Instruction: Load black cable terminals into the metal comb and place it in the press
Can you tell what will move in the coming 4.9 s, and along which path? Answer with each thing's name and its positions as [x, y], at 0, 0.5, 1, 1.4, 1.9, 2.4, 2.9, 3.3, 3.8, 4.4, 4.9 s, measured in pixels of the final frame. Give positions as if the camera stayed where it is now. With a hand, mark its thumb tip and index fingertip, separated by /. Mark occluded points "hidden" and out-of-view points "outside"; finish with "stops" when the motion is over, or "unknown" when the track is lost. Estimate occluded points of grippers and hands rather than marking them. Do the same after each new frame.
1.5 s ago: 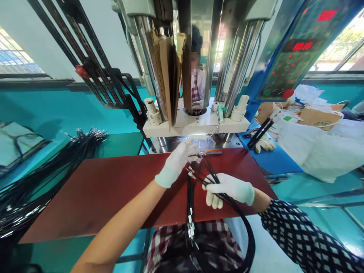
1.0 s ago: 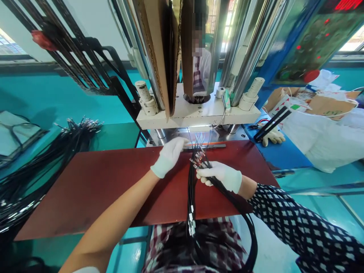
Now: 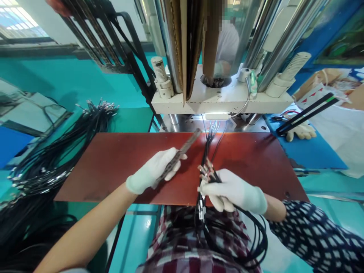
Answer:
metal comb bar: [177, 158] [199, 156] [195, 154] [193, 154] [194, 154] [194, 153] [194, 153] [196, 155] [198, 152] [196, 154] [196, 155]
bunch of black cables with terminals: [253, 220] [256, 226] [250, 227] [244, 212] [243, 213] [244, 217] [241, 210] [241, 209] [242, 211] [245, 209] [246, 211]
left hand: [177, 153]/[180, 165] [203, 147]/[201, 159] [197, 147]/[195, 157] [196, 145]/[196, 157] [196, 146]/[197, 157] [197, 148]/[195, 158] [198, 148]/[195, 159] [199, 149]/[197, 161] [201, 151]/[193, 161] [198, 148]/[200, 159] [198, 149]/[198, 160]
right hand: [201, 189]/[211, 202] [196, 176]/[199, 182] [192, 173]/[194, 178] [195, 172]/[201, 178] [194, 172]/[198, 177] [194, 173]/[198, 178] [198, 168]/[202, 176] [198, 168]/[202, 175] [195, 169]/[198, 174] [203, 165]/[204, 172] [201, 164]/[203, 167]

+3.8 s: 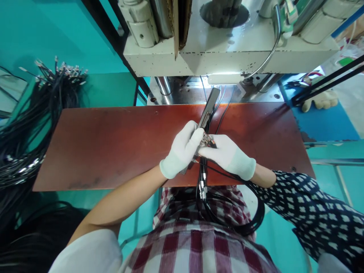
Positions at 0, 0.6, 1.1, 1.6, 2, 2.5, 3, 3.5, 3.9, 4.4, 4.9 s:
metal comb bar: [201, 129] [199, 132] [200, 133] [201, 129] [200, 134] [202, 136] [207, 133] [204, 138] [205, 140] [206, 142] [208, 139]
bunch of black cables with terminals: [258, 197] [263, 196] [262, 196] [264, 205] [264, 193] [268, 196] [267, 198] [268, 193] [270, 195] [273, 197] [273, 199]
left hand: [205, 127]/[195, 141] [202, 124]/[204, 138] [202, 125]/[202, 140] [206, 129]/[196, 141] [205, 126]/[201, 141] [206, 130]/[205, 142] [211, 137]/[200, 146] [209, 134]/[203, 144] [209, 135]/[205, 146] [211, 136]/[208, 147] [213, 141]/[203, 148]
right hand: [198, 150]/[201, 155] [208, 146]/[209, 153] [206, 143]/[207, 147] [202, 142]/[211, 149] [215, 142]/[211, 149] [214, 140]/[217, 148] [212, 141]/[215, 151] [223, 144]/[221, 141] [222, 136]/[229, 149] [220, 134]/[227, 147] [219, 135]/[226, 147]

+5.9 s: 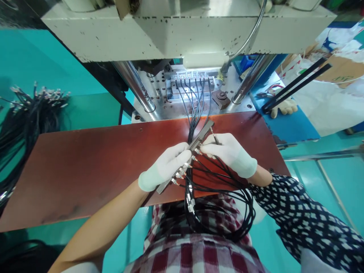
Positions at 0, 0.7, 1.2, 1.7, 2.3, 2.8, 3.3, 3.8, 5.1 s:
bunch of black cables with terminals: [247, 195] [244, 195] [240, 196] [238, 196] [241, 196] [235, 197] [232, 196] [230, 198] [222, 224]
left hand: [191, 152]/[187, 161] [189, 149]/[187, 159] [189, 148]/[187, 159] [191, 150]/[186, 161] [192, 150]/[183, 160] [191, 150]/[182, 159] [190, 150]/[182, 159] [190, 150]/[184, 159] [187, 147]/[180, 158]
right hand: [202, 147]/[209, 155] [217, 127]/[209, 137] [206, 137]/[210, 147] [206, 139]/[209, 148] [211, 141]/[207, 146] [209, 143]/[208, 138] [204, 143]/[205, 145] [201, 147]/[203, 151] [186, 170]/[190, 166]

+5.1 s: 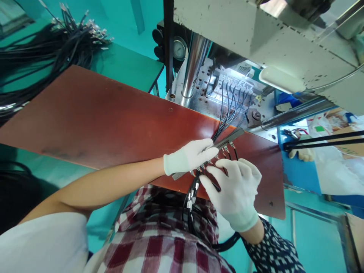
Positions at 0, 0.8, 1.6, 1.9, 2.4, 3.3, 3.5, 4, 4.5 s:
bunch of black cables with terminals: [233, 237] [232, 238] [248, 215] [254, 217] [255, 218] [256, 216] [256, 215] [254, 217] [258, 219]
right hand: [206, 170]/[210, 167] [206, 168]/[207, 169] [233, 152]/[223, 155] [225, 158]/[226, 164] [223, 156]/[226, 163] [224, 152]/[227, 159] [225, 150]/[228, 159] [228, 155]/[217, 159] [225, 160]/[231, 167]

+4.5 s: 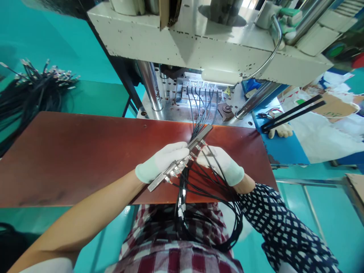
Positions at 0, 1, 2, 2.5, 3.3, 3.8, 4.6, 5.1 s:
bunch of black cables with terminals: [235, 206] [233, 205] [234, 206] [235, 208] [225, 210] [219, 215] [218, 200] [224, 198]
left hand: [191, 150]/[187, 157] [191, 149]/[187, 157] [190, 150]/[190, 154] [192, 152]/[188, 158] [191, 153]/[179, 160] [190, 150]/[181, 159] stops
right hand: [194, 160]/[206, 164] [193, 157]/[203, 159] [192, 158]/[203, 157] [191, 158]/[202, 159] [191, 156]/[200, 162] [196, 168]/[197, 161] [177, 184]/[178, 184] [182, 191]/[181, 181]

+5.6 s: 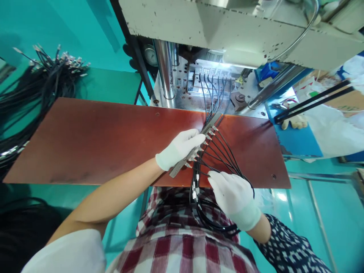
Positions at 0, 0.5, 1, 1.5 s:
right hand: [213, 178]/[209, 174] [205, 176]/[201, 168] [193, 173]/[193, 164] [193, 171]/[191, 168]

